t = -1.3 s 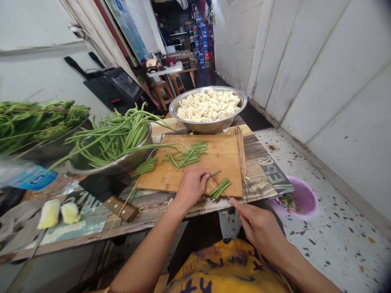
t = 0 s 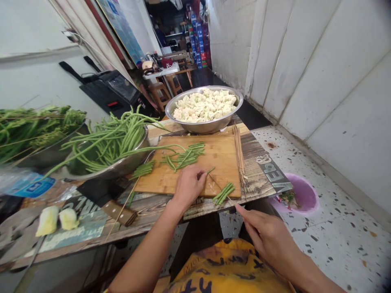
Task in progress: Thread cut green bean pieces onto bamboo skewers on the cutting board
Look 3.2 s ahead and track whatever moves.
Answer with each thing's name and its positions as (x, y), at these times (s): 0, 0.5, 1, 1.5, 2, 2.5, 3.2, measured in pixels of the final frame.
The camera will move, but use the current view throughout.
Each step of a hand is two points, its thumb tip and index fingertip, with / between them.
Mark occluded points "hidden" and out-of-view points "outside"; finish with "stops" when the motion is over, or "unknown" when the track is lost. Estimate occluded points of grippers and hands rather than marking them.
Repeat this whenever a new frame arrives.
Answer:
bamboo skewer with green bean pieces: (224, 193) (225, 194) (222, 192) (214, 181) (219, 187) (217, 186) (221, 190)
cut green bean piece: (210, 171) (210, 171) (210, 171) (210, 170) (216, 186) (214, 185) (218, 189)
left hand: (205, 173)/(207, 176) (205, 173)/(207, 176) (205, 174)/(206, 176) (205, 173)/(206, 177) (173, 174)/(174, 173) (182, 167)/(182, 165) (202, 175)/(204, 175)
right hand: (247, 219)/(233, 205) (246, 220)/(233, 207) (244, 217)/(230, 204) (231, 204)/(222, 193) (240, 212)/(229, 198) (236, 209)/(227, 198) (242, 215)/(230, 202)

